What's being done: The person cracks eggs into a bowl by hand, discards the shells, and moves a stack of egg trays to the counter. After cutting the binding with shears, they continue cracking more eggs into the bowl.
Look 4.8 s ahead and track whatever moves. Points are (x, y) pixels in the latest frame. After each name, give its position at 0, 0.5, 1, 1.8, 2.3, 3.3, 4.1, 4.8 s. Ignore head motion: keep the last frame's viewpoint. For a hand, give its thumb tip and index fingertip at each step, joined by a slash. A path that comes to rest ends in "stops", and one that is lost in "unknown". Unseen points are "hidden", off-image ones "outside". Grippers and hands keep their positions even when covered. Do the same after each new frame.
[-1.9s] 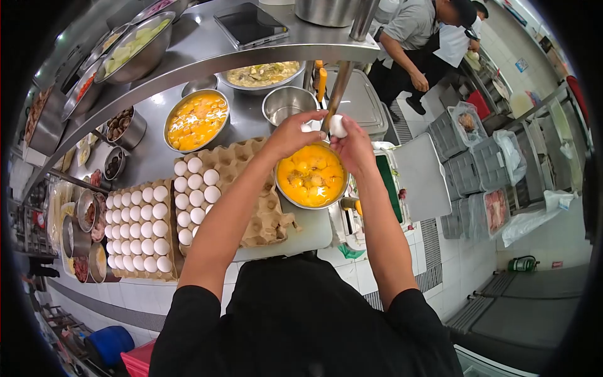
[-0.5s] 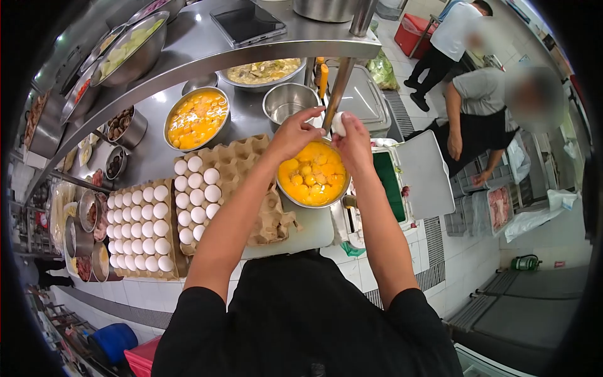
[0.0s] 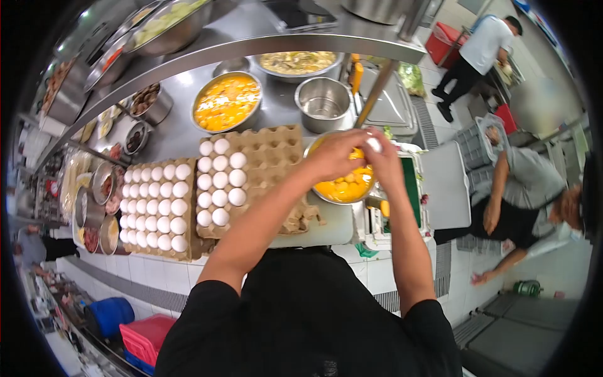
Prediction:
white egg: (237, 197) (237, 197) (311, 147) (342, 144) (407, 149) hidden hidden hidden
white egg: (237, 160) (235, 159) (227, 146) (328, 143) (334, 144) (345, 147) hidden hidden
white egg: (237, 178) (237, 178) (237, 178) (237, 178) (237, 178) (237, 178) (289, 166) (354, 136)
left hand: (359, 157)/(370, 137) (237, 163)/(238, 146) (229, 127)/(236, 126) (339, 152)/(345, 137) (407, 130)/(405, 131) (331, 153)/(343, 137) (284, 171)/(284, 142) (350, 145)/(361, 128)
right hand: (362, 141)/(364, 131) (257, 200)/(257, 181) (303, 153)/(314, 137) (350, 147)/(346, 141) (405, 155)/(416, 143) (346, 150)/(346, 137) (291, 177)/(293, 150) (363, 132)/(353, 125)

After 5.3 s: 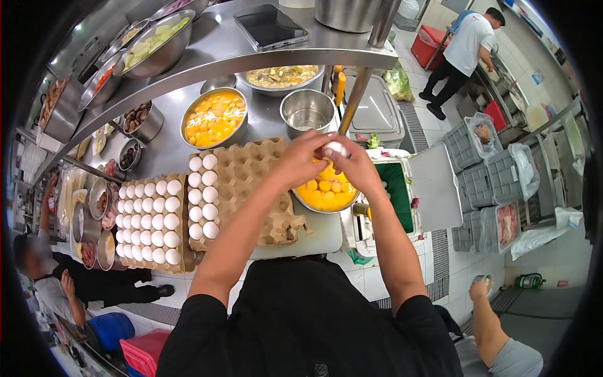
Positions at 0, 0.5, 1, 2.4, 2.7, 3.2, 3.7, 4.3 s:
steel bowl of cracked eggs: (325, 181) (325, 181) (329, 177) (143, 138) (141, 141) (166, 149) (158, 149) (158, 149)
left hand: (324, 160)/(334, 137) (287, 148)/(291, 141) (296, 154)/(300, 150) (125, 122)/(129, 115) (124, 126)/(126, 122) (145, 141)/(149, 136) (119, 165)/(122, 157) (148, 233)/(150, 223)
right hand: (325, 156)/(326, 142) (382, 169)/(382, 173) (356, 190)/(356, 201) (170, 124)/(172, 132) (157, 135)/(160, 142) (170, 149)/(174, 153) (258, 134)/(255, 133) (334, 159)/(330, 160)

